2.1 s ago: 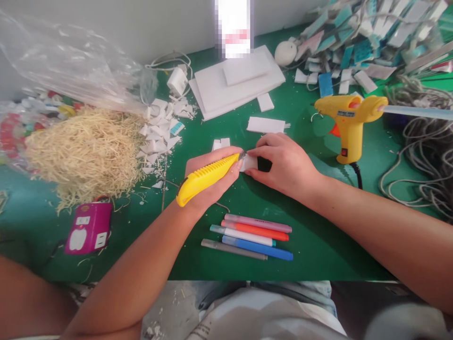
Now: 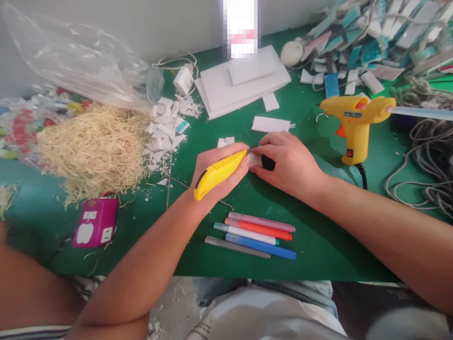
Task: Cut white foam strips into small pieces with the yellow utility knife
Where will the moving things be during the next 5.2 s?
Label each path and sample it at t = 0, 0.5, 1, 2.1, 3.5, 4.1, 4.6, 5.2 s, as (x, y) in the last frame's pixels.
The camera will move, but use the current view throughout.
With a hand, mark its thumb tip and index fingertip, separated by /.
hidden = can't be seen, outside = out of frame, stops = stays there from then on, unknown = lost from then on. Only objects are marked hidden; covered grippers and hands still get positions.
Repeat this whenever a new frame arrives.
yellow utility knife: (221, 171) (220, 177) (190, 176) (202, 178) (192, 177) (151, 162) (156, 157) (179, 177)
small white foam piece: (253, 160) (254, 160) (252, 159) (242, 164) (242, 171) (254, 147) (254, 151) (256, 157)
tiny white foam scrap: hidden hidden hidden hidden (235, 163) (178, 125) (188, 138) (188, 138)
left hand: (247, 157)/(249, 153) (242, 162)/(248, 162) (227, 152)/(228, 136) (238, 152)/(236, 146) (241, 157)/(236, 149) (180, 121)/(170, 111) (186, 123)/(178, 119) (220, 153)/(219, 141)
right hand: (253, 164)/(251, 158) (252, 166)/(250, 158) (257, 165)/(252, 155) (244, 166)/(239, 141) (235, 171)/(251, 171) (253, 143)/(261, 148) (255, 149)/(250, 149) (258, 156)/(252, 145)

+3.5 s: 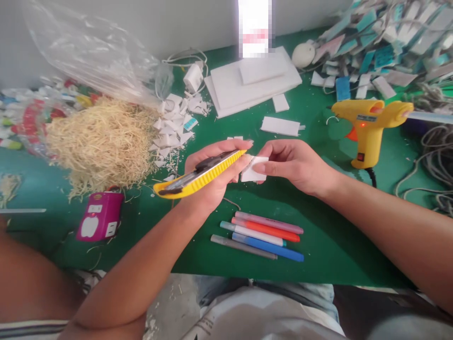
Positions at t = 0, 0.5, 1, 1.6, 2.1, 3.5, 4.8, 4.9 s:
yellow utility knife: (204, 174) (163, 157) (166, 152) (190, 173) (219, 177) (221, 178) (220, 179) (218, 180)
small white foam piece: (255, 169) (265, 146) (264, 151) (265, 157) (262, 160) stops
tiny white foam scrap: (246, 161) (191, 120) (200, 134) stops
left hand: (255, 155)/(249, 147) (194, 116)/(185, 106) (198, 119)/(189, 115) (233, 150)/(231, 139) (247, 163)/(251, 154) (250, 165)/(254, 159) (248, 164)/(251, 159) (247, 166)/(250, 161)
right hand: (250, 169)/(262, 170) (265, 142)/(272, 147) (265, 149)/(260, 148) (267, 155)/(261, 144) (264, 162)/(259, 155) stops

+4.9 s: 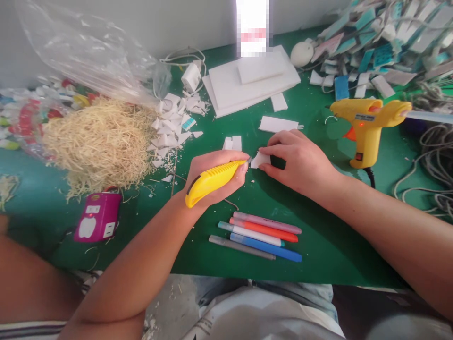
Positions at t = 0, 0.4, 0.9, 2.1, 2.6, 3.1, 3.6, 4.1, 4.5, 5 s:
yellow utility knife: (215, 180) (217, 179) (216, 179) (220, 179) (215, 185) (222, 181) (222, 181) (222, 181) (221, 181) (211, 172)
left hand: (245, 166)/(247, 161) (246, 165)/(249, 158) (244, 164)/(247, 158) (247, 166)/(251, 159) (245, 168)/(249, 164) (248, 168)/(251, 161) (250, 169)/(253, 161) (249, 168)/(252, 161) (249, 168)/(253, 162) (242, 159)/(241, 150)
right hand: (262, 162)/(256, 156) (261, 163)/(256, 155) (264, 163)/(256, 156) (264, 162)/(255, 157) (264, 163)/(257, 155) (264, 162)/(257, 154) (266, 165)/(257, 154) (267, 165)/(258, 155) (272, 164)/(255, 156) (270, 162)/(254, 151)

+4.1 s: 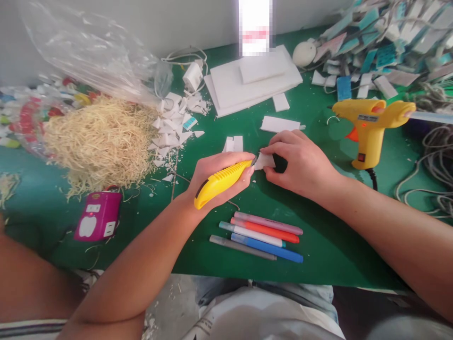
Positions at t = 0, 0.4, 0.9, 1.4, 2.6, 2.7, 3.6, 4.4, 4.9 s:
yellow utility knife: (224, 180) (223, 181) (213, 171) (224, 183) (229, 187) stops
left hand: (251, 168)/(253, 161) (250, 168)/(254, 162) (244, 159)/(242, 150) (255, 179)/(262, 169) stops
right hand: (269, 165)/(259, 155) (274, 165)/(257, 156) (272, 162)/(256, 151) (281, 152)/(258, 157) (274, 153)/(258, 158) stops

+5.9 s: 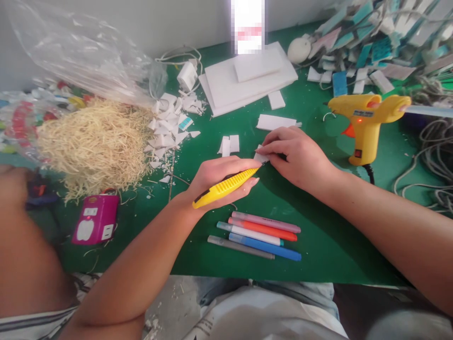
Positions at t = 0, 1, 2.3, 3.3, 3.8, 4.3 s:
yellow utility knife: (226, 186) (209, 174) (211, 173) (210, 178) (214, 177) (210, 174)
small white foam piece: (262, 155) (261, 155) (261, 156) (250, 163) (251, 158) (253, 158)
left hand: (255, 178)/(261, 169) (236, 159)/(239, 150) (238, 159)/(239, 149) (237, 159)/(239, 149) (242, 161)/(242, 151) (236, 158)/(238, 149)
right hand: (271, 151)/(254, 156) (271, 149)/(261, 148) (261, 164)/(253, 144) (263, 162)/(248, 148) (254, 167)/(249, 152) (258, 163)/(248, 149)

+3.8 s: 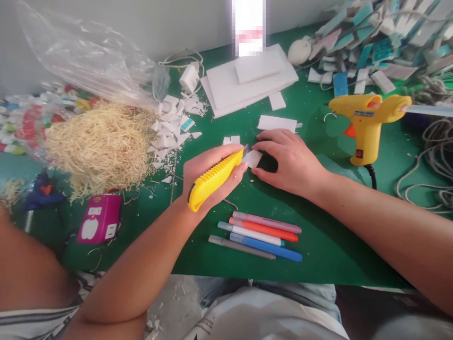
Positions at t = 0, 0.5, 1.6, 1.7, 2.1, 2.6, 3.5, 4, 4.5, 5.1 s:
yellow utility knife: (215, 178) (211, 174) (262, 158) (270, 147) (290, 143) (313, 133) (317, 125) (313, 132) (314, 142) (311, 140)
left hand: (242, 162)/(242, 152) (237, 158)/(238, 150) (242, 162)/(259, 145) (235, 160)/(254, 143) (245, 164)/(249, 162) (244, 163)/(249, 163) (244, 163)/(247, 164) (247, 172)/(247, 163) (238, 166)/(247, 157) (239, 167)/(250, 158)
right hand: (254, 168)/(250, 153) (259, 163)/(249, 150) (250, 150)/(254, 152) (262, 136)/(264, 143) (279, 121)/(272, 108) (292, 117)/(284, 85) (276, 133)/(276, 119) (268, 143)/(269, 131) (261, 143)/(266, 140) (263, 142)/(266, 139)

